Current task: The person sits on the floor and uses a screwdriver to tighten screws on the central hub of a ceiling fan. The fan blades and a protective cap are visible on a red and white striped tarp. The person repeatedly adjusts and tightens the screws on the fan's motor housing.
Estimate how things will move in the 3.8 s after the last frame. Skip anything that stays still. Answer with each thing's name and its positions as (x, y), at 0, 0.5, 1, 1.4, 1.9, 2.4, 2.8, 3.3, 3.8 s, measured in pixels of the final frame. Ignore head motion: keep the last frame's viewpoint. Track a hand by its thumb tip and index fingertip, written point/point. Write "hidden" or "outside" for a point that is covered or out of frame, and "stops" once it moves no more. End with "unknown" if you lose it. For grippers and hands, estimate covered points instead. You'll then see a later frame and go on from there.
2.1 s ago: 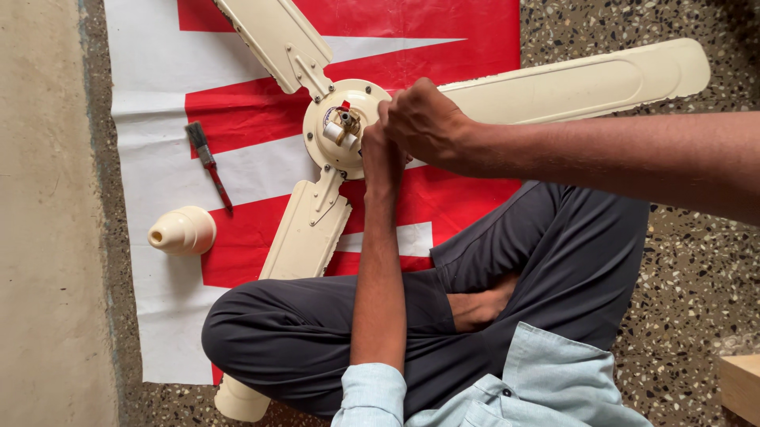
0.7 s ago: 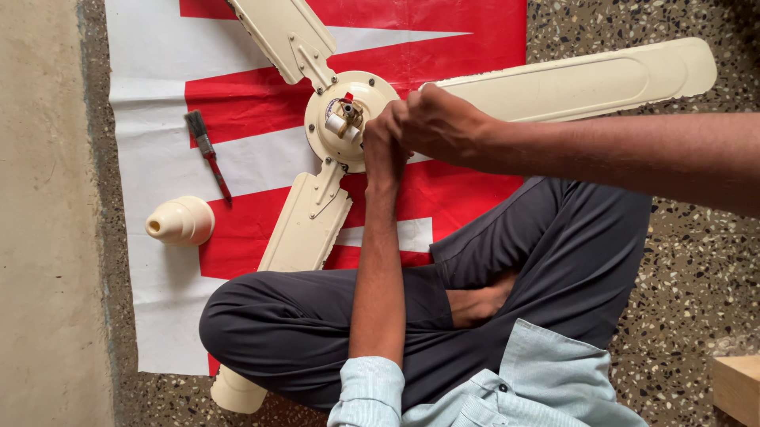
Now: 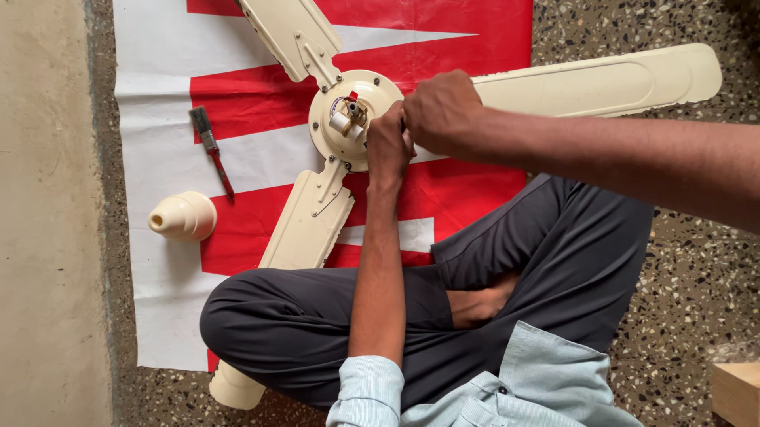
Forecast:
right hand: (415, 123)/(432, 125) (415, 114)/(436, 121) (415, 117)/(429, 111) (420, 118)/(421, 102) (416, 113)/(421, 102) (421, 124)/(444, 121) (428, 111)/(445, 112) (410, 112)/(419, 104) (421, 126)/(436, 119)

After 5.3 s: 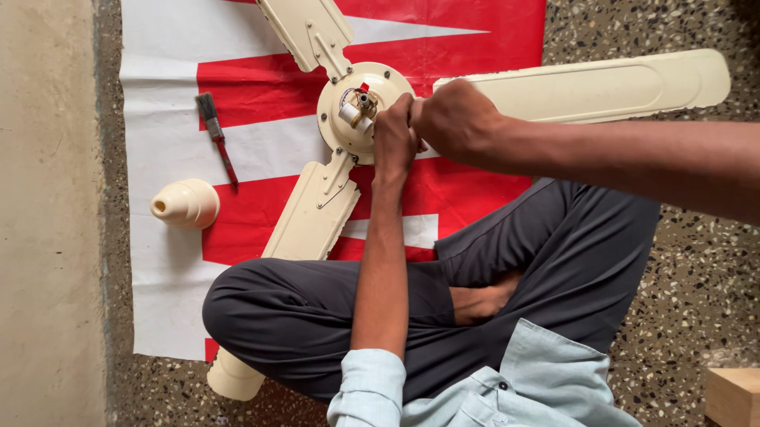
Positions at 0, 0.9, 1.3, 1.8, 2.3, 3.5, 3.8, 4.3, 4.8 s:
right hand: (430, 122)/(436, 116) (427, 138)/(434, 139) (431, 142)/(437, 137) (421, 123)/(435, 128) (424, 119)/(443, 124) (442, 127)/(435, 113) (424, 122)/(446, 144) (433, 117)/(455, 138) (430, 120)/(449, 135)

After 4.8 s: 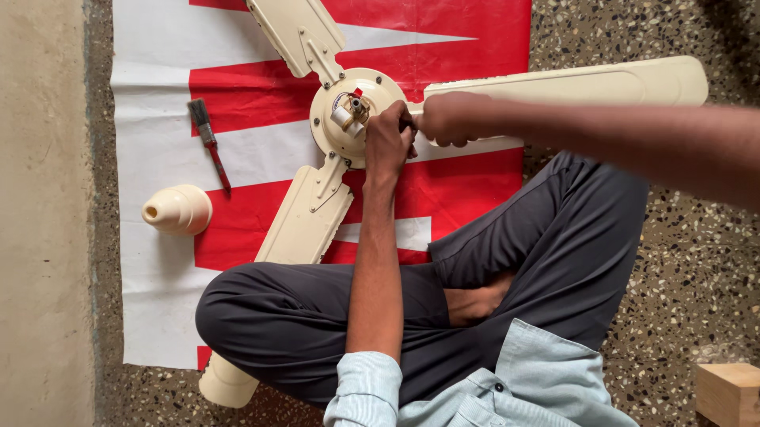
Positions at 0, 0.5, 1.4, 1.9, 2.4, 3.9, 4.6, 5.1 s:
left hand: (407, 121)/(410, 124) (405, 117)/(408, 125) (405, 99)/(404, 104) (409, 90)/(405, 97) (407, 88)/(408, 96) (411, 84)/(409, 90) (410, 78)/(409, 92) (410, 77)/(410, 87)
right hand: (422, 130)/(441, 145) (422, 119)/(421, 114) (423, 123)/(422, 117) (421, 107)/(428, 104) (416, 111)/(426, 104) (427, 99)/(441, 96) (419, 99)/(422, 81) (421, 100)/(429, 89)

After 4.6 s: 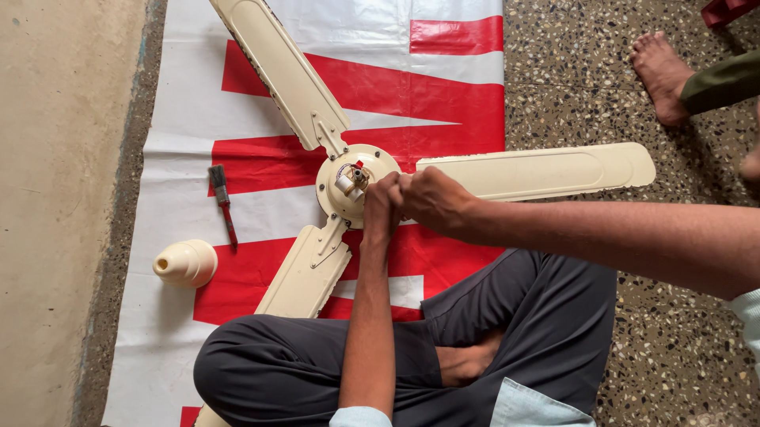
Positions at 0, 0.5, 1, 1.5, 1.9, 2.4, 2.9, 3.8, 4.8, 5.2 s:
right hand: (409, 194)/(411, 181) (411, 195)/(417, 187) (404, 197)/(411, 178) (407, 196)/(414, 187) (409, 189)/(421, 196) (413, 196)/(429, 195) (406, 192)/(417, 194) (410, 191)/(417, 186) (406, 198)/(419, 190) (406, 195)/(414, 188)

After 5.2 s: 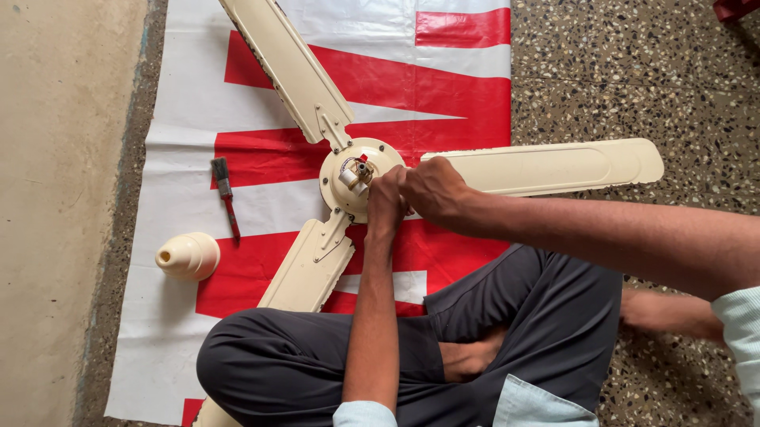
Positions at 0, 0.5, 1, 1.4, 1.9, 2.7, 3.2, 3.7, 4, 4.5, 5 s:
black-handled screwdriver: hidden hidden hidden hidden hidden hidden hidden (403, 182) (413, 181) (464, 163) (483, 149)
cream three-blade ceiling fan: (362, 179) (362, 179) (362, 179) (362, 179) (362, 179) (362, 179) (362, 179) (362, 179) (362, 179) (362, 179) (377, 195)
left hand: (405, 176)/(405, 184) (406, 174)/(405, 186) (409, 175)/(404, 187) (407, 180)/(403, 187) (405, 182)/(405, 183) (408, 179)/(403, 188) (400, 181)/(403, 189) (404, 185)/(403, 189) (406, 185)/(403, 185) (412, 197)/(400, 187) (371, 271)/(324, 238)
right hand: (412, 190)/(420, 182) (414, 196)/(425, 188) (414, 195)/(425, 186) (411, 200)/(423, 198) (407, 185)/(424, 187) (412, 193)/(418, 186) (412, 188)/(416, 184) (416, 191)/(422, 186) (415, 183)/(431, 180) (467, 165)/(468, 160) (489, 151)/(493, 151)

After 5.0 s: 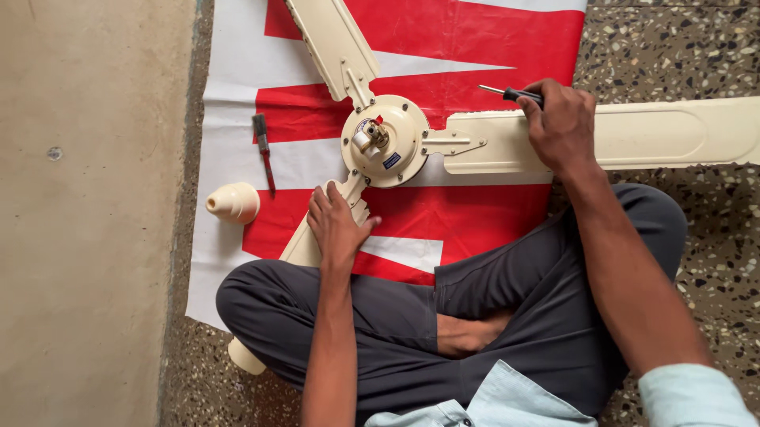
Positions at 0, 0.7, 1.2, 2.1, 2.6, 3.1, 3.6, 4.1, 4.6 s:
black-handled screwdriver: (515, 95) (504, 105) (500, 102) (424, 127) (424, 121) (429, 122) (433, 126) (427, 133) (427, 136)
cream three-blade ceiling fan: (386, 141) (387, 137) (381, 142) (391, 142) (397, 143) (401, 141) (403, 144) (384, 148) (384, 148)
left hand: (376, 219)/(329, 183) (372, 221)/(322, 172) (425, 172)/(438, 166) (439, 145)/(454, 143) (444, 147)/(458, 142) (451, 146)/(462, 143) (452, 148)/(460, 143) (429, 155)/(418, 152) (429, 146)/(419, 146)
right hand: (521, 98)/(529, 97) (507, 106)/(520, 101) (504, 105)/(518, 99) (434, 128)/(429, 123) (428, 130)/(423, 129) (427, 129)/(444, 105) (427, 131)/(441, 107) (419, 127)/(451, 116) (431, 125)/(449, 117)

